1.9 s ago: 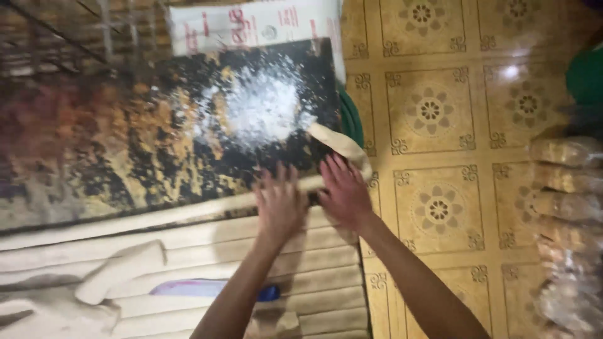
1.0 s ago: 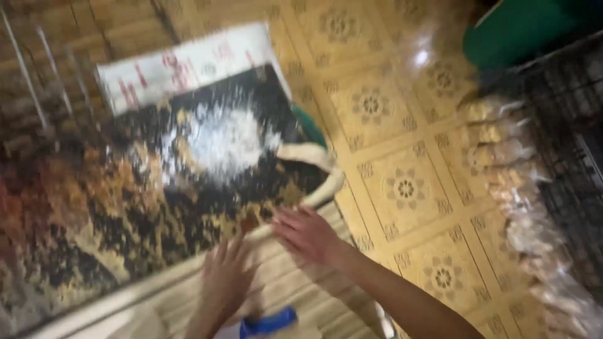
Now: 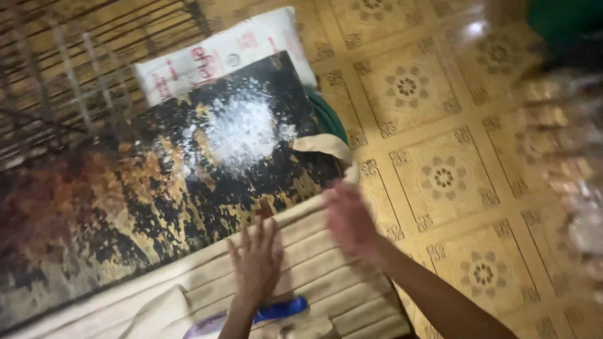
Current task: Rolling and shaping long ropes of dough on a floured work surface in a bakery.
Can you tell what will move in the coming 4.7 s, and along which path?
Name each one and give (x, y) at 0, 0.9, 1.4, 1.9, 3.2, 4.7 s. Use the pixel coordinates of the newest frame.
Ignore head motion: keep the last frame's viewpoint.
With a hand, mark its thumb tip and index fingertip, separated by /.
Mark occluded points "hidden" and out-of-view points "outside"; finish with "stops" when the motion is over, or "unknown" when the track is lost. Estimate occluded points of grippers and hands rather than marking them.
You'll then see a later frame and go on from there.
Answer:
long dough rope: (188, 264) (208, 250) (211, 243) (200, 250) (136, 277) (46, 313)
left hand: (287, 243)/(277, 214) (296, 217)/(293, 200) (332, 199)/(328, 182) (344, 222)/(323, 194) (261, 261)/(241, 232) (130, 318)/(124, 289)
right hand: (324, 213)/(316, 195) (339, 196)/(332, 186) (345, 186)/(334, 169) (303, 164)/(300, 133) (237, 202)/(226, 176) (149, 243)/(142, 219)

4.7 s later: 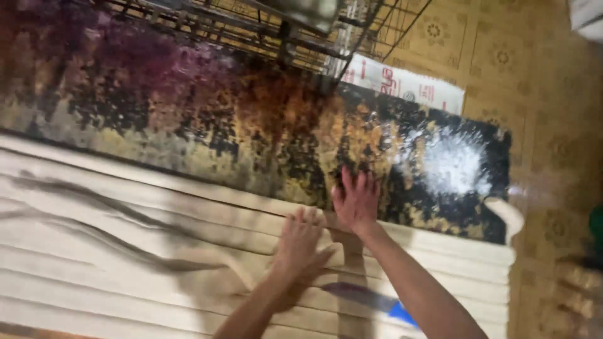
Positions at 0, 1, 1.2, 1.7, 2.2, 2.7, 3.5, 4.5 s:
long dough rope: (226, 196) (161, 188) (149, 186) (122, 177) (92, 167) (39, 160) outside outside
left hand: (333, 252)/(319, 222) (247, 235)/(246, 206) (224, 230)/(221, 200) (193, 231)/(192, 192) (150, 217)/(153, 181) (102, 195)/(104, 164) (32, 194)/(45, 159) outside
right hand: (330, 196)/(338, 174) (250, 176)/(264, 156) (238, 174)/(249, 152) (203, 170)/(209, 149) (158, 156)/(176, 136) (108, 140)/(116, 113) (81, 138)/(98, 117) (14, 123)/(10, 98)

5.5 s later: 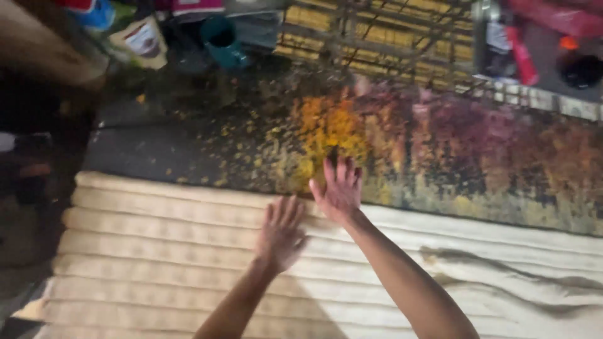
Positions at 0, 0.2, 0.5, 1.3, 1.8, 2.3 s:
long dough rope: (325, 211) (324, 220) (314, 211) (299, 208) (270, 209) (248, 199)
left hand: (307, 235)/(300, 204) (290, 238)/(282, 204) (261, 234)/(257, 200) (194, 230)/(194, 196) (145, 219)/(139, 183) (114, 213)/(105, 174)
right hand: (310, 184)/(320, 161) (296, 183)/(304, 158) (274, 176)/(283, 153) (205, 173)/(216, 147) (166, 161)/(176, 137) (127, 151)/(135, 128)

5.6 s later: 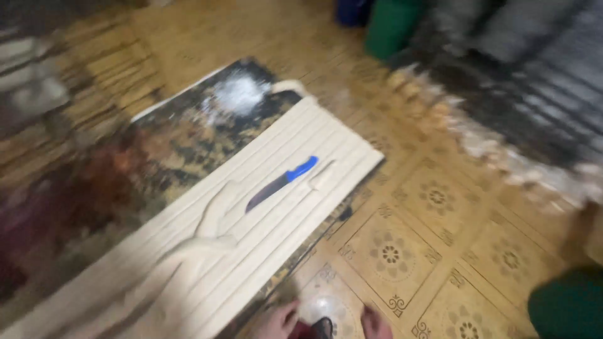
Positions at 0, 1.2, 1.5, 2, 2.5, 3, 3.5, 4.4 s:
blue-handled knife: (282, 182) (339, 99) (335, 96) (348, 98) (360, 92) (341, 91) (300, 146) hidden
short dough end piece: (290, 88) (290, 88) (290, 88) (290, 88) (313, 58) (293, 161) (291, 179) hidden
wavy dough strip: (151, 281) (151, 281) (151, 281) (151, 281) (151, 281) (151, 281) (151, 281) (135, 288)
left hand: (295, 313)/(298, 300) (312, 114)/(304, 107) (321, 89)/(312, 79) (315, 85)/(306, 74) (318, 38)/(317, 40) (285, 161)/(276, 158) (275, 266)/(268, 259) outside
right hand: (361, 299)/(363, 288) (350, 106)/(345, 101) (350, 101)/(342, 94) (366, 97)/(356, 95) (371, 100)/(369, 95) (354, 104)/(352, 95) (328, 150)/(321, 137) (195, 239)/(199, 240)

